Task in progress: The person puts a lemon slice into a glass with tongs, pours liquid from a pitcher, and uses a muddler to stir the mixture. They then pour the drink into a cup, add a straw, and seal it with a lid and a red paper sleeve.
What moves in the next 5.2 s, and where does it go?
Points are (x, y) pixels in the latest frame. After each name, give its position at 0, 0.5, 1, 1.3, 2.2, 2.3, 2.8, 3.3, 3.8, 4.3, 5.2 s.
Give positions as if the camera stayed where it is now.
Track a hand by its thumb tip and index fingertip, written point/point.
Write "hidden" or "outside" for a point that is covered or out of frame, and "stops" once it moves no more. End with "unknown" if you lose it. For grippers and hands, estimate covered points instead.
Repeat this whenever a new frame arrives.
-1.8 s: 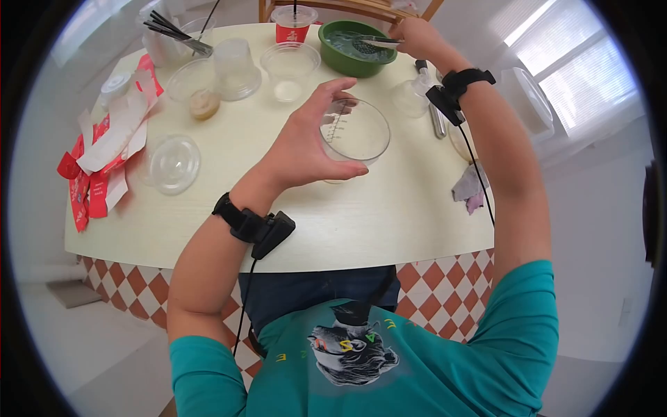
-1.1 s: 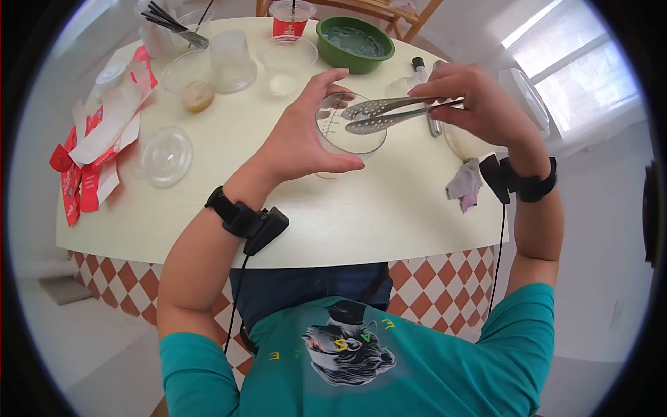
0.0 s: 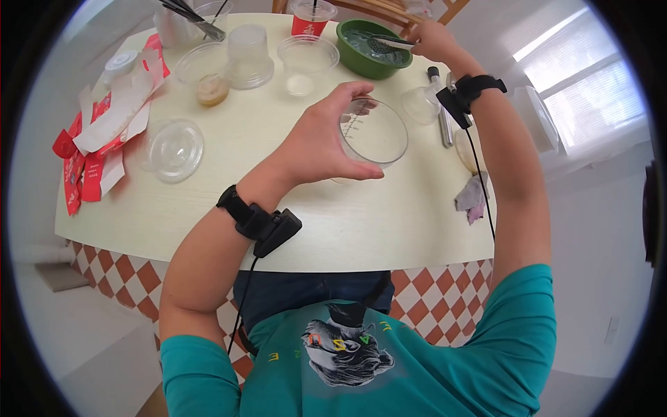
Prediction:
metal tongs: (396, 42) (407, 44) (425, 108) (419, 90) (381, 45) (382, 49) (390, 56) stops
clear measuring shaker cup: (368, 137) (364, 135) (362, 135) (363, 134) (370, 138) (370, 137) (367, 137) (356, 136) (358, 138) (356, 137) (416, 139)
plastic pitcher with white lid: (524, 125) (524, 125) (524, 125) (524, 125) (524, 125) (524, 125) (524, 125) (524, 125) (524, 125) (507, 138) (512, 147)
left hand: (374, 173)/(372, 89) (370, 170)/(365, 95) (366, 170)/(365, 97) (366, 171)/(367, 98) (374, 175)/(373, 101) (373, 175)/(372, 101) (369, 173)/(370, 101) (357, 168)/(359, 99) (361, 171)/(359, 98) (357, 176)/(359, 103) (424, 165)/(414, 114)
right hand: (417, 49)/(412, 43) (424, 56)/(418, 43) (449, 115)/(433, 96) (441, 103)/(427, 80) (400, 57)/(402, 54) (398, 58)/(400, 55) (397, 52)/(408, 47) (443, 89)/(452, 82) (538, 157)/(540, 152) (546, 126)/(534, 115) (527, 131)/(518, 120)

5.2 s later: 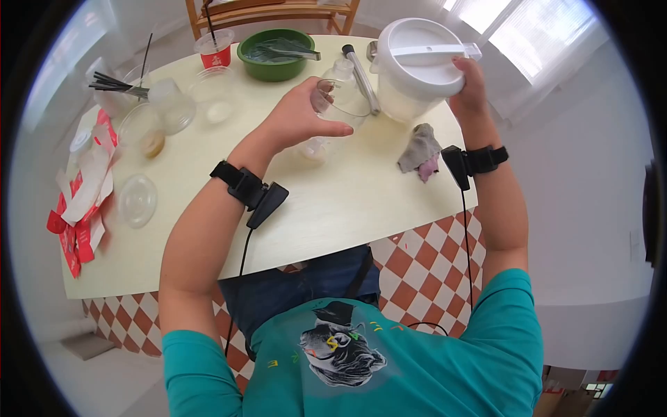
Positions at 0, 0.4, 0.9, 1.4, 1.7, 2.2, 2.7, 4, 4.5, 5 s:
clear measuring shaker cup: (336, 113) (333, 119) (316, 135) (310, 139) (327, 127) (342, 108) (291, 120) (257, 124) stops
plastic pitcher with white lid: (417, 71) (403, 75) (370, 83) (355, 106) (375, 91) (408, 74) (410, 68) (397, 53) stops
left hand: (348, 133)/(330, 90) (345, 140)/(330, 97) (329, 151)/(316, 108) (328, 153)/(313, 112) (339, 147)/(321, 102) (355, 128)/(332, 83) (301, 147)/(283, 92) (268, 150)/(247, 99) stops
right hand: (457, 58)/(444, 52) (433, 66)/(424, 58) (409, 73)/(404, 56) (395, 88)/(386, 54) (411, 70)/(406, 55) (444, 47)/(431, 45) (459, 40)/(448, 36) (492, 65)/(487, 66) (335, 70)/(353, 45) (347, 74)/(361, 58)

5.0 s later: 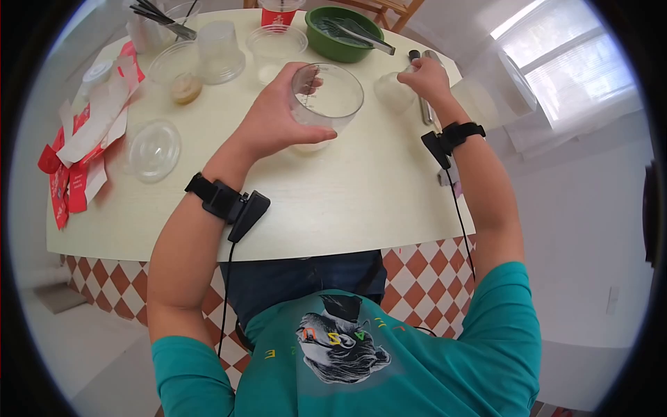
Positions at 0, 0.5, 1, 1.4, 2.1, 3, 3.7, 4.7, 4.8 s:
clear measuring shaker cup: (324, 101) (324, 100) (327, 100) (332, 103) (329, 110) (315, 108) (358, 94) (318, 117) (320, 121)
clear domed shaker lid: (397, 89) (410, 90) (399, 80) (352, 72) (341, 80) (325, 76) (408, 49) (360, 71) (360, 69)
left hand: (328, 133)/(317, 71) (331, 132)/(316, 71) (329, 130)/(319, 67) (343, 130)/(326, 67) (342, 132)/(329, 70) (324, 141)/(315, 75) (290, 80)/(290, 55) (320, 142)/(321, 72) (324, 141)/(323, 72)
right hand: (400, 78)/(415, 65) (422, 75)/(423, 79) (415, 57)/(408, 60) (369, 46)/(369, 37) (341, 65)/(344, 27) (308, 129)/(335, 33) (361, 82)/(407, 12) (316, 122)/(360, 25) (317, 117)/(362, 26)

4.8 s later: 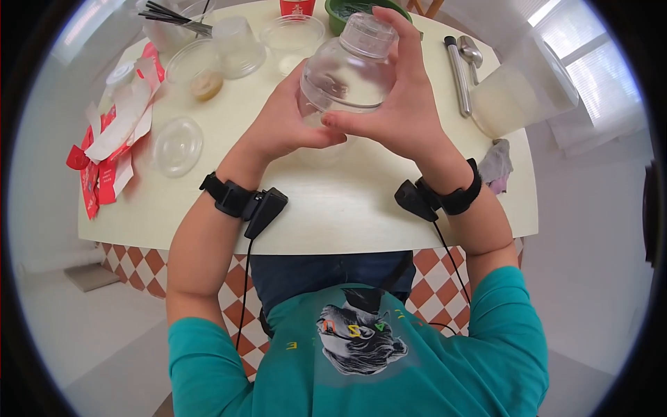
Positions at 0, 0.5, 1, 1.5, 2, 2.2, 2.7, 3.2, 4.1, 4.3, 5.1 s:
clear measuring shaker cup: (336, 117) (333, 114) (333, 105) (337, 106) (335, 106) (335, 105) (334, 105) (324, 108) (325, 110) (326, 109) (310, 58)
clear domed shaker lid: (353, 65) (366, 54) (406, 60) (416, 80) (423, 77) (433, 76) stops
clear plastic cup: (293, 42) (293, 42) (293, 42) (293, 42) (293, 42) (293, 42) (293, 42) (293, 42) (347, 61) (366, 75) (380, 86)
left hand: (342, 138)/(340, 63) (332, 149)/(338, 75) (332, 147)/(335, 71) (336, 148)/(339, 73) (334, 148)/(336, 74) (333, 148)/(337, 73) (329, 151)/(336, 71) (314, 155)/(331, 73) (312, 157)/(332, 77) (314, 157)/(333, 77) (297, 93)/(309, 27)
right hand: (329, 114)/(372, 11) (352, 113)/outside (394, 83)/(423, 27) (413, 99)/(432, 51) (425, 95)/(440, 54) (430, 94)/(447, 55) (383, 98)/(386, 84) (319, 70)/(329, 18) (355, 89)/(366, 40) (368, 103)/(378, 51) (368, 114)/(377, 59)

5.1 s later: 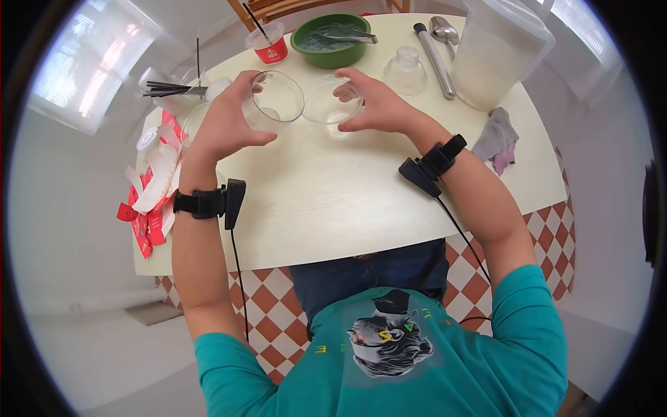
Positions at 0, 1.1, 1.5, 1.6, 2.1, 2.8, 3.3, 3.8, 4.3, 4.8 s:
clear measuring shaker cup: (272, 101) (307, 89) (285, 51) (286, 49) (272, 53) (272, 89) (260, 97) (258, 102) (269, 97) (302, 84)
clear plastic cup: (333, 103) (340, 110) (342, 113) (342, 113) (337, 111) (332, 106) (330, 107) (328, 107) (317, 141) (313, 150)
left hand: (271, 133)/(264, 76) (288, 86)/(327, 61) (313, 82)/(341, 69) (311, 81)/(339, 68) (300, 76)/(330, 60) (272, 110)/(270, 64) (282, 110)/(245, 83) (279, 115)/(245, 90) (287, 112)/(255, 82) (289, 112)/(278, 84)

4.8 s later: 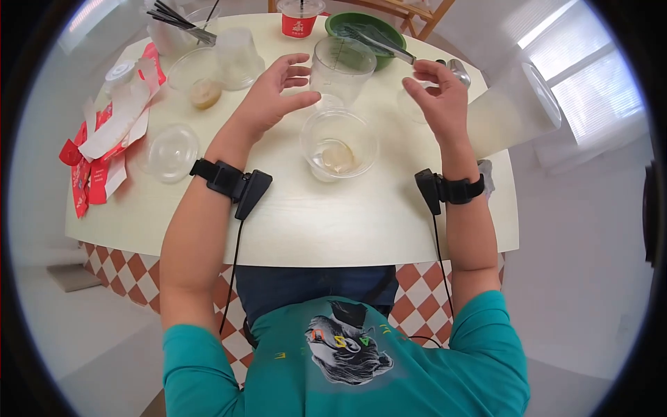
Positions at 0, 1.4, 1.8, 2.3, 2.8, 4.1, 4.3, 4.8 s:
clear measuring shaker cup: (340, 72) (352, 85) (349, 86) (391, 90) (423, 88) (454, 110) stops
clear domed shaker lid: (417, 101) (380, 48) (372, 54) (408, 64) (446, 63) (462, 81) (462, 81) hidden
left hand: (317, 95)/(309, 60) (306, 76)/(326, 81) (308, 76)/(327, 80) (295, 70)/(317, 83) (296, 71)/(313, 84) (186, 176)/(178, 118) (185, 175)/(176, 117) (175, 164)/(169, 119)
right hand: (403, 85)/(417, 62) (387, 29)/(397, 5) (373, 44)/(376, 18) (404, 50)/(417, 40) (440, 49)/(465, 49) (470, 34)/(476, 22) (466, 42)/(475, 28) (445, 41)/(454, 26)

